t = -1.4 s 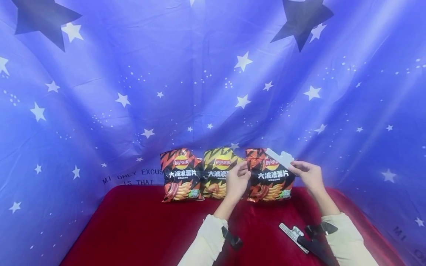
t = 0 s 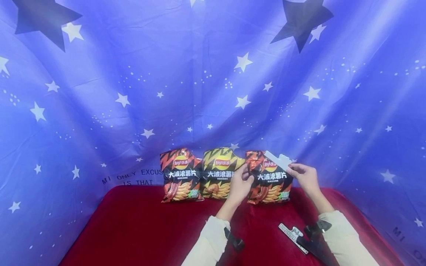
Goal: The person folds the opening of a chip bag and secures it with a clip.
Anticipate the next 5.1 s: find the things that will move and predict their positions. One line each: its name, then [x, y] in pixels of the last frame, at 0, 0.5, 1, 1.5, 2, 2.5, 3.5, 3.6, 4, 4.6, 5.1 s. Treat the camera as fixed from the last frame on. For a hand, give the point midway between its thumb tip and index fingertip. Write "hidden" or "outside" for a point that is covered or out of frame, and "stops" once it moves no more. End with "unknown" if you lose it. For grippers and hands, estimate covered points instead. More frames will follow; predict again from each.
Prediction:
left hand: [256, 171] [259, 172] [258, 173] [258, 174] [259, 174] [259, 174] [257, 171] [253, 168] [230, 160] [211, 164] [210, 169]
right hand: [295, 167] [295, 168] [294, 168] [294, 168] [294, 168] [295, 169] [299, 165] [297, 164] [284, 159] [268, 161] [262, 166]

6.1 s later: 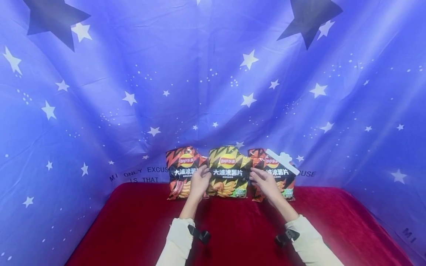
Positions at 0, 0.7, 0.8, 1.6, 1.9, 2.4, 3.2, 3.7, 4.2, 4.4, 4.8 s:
yellow and black chip bag: [228, 172] [229, 175] [229, 175] [230, 174] [232, 170] [234, 167] [232, 176] [229, 184] [228, 188] [227, 189] [227, 191]
left hand: [214, 170] [218, 173] [218, 173] [220, 172] [221, 170] [221, 167] [217, 178] [213, 186] [211, 190] [209, 191] [207, 193]
right hand: [258, 171] [256, 176] [256, 176] [257, 175] [258, 170] [260, 167] [261, 176] [264, 188] [259, 192] [259, 193] [258, 196]

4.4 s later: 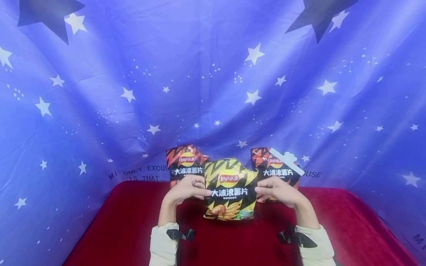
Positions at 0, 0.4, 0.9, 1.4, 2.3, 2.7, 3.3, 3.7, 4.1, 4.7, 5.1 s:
left hand: [211, 193] [209, 194] [207, 196] [213, 187] [233, 169] [234, 170] [234, 171] [233, 171] [232, 171] [227, 171] [226, 170]
right hand: [263, 195] [262, 198] [263, 200] [263, 200] [256, 199] [255, 190] [246, 183] [248, 184] [250, 186] stops

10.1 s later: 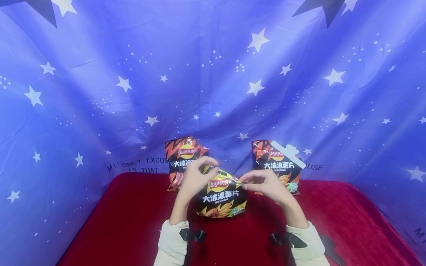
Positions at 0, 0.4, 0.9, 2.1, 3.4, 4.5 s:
right hand: [248, 185] [247, 182] [247, 183] [245, 182] [245, 181] [266, 181]

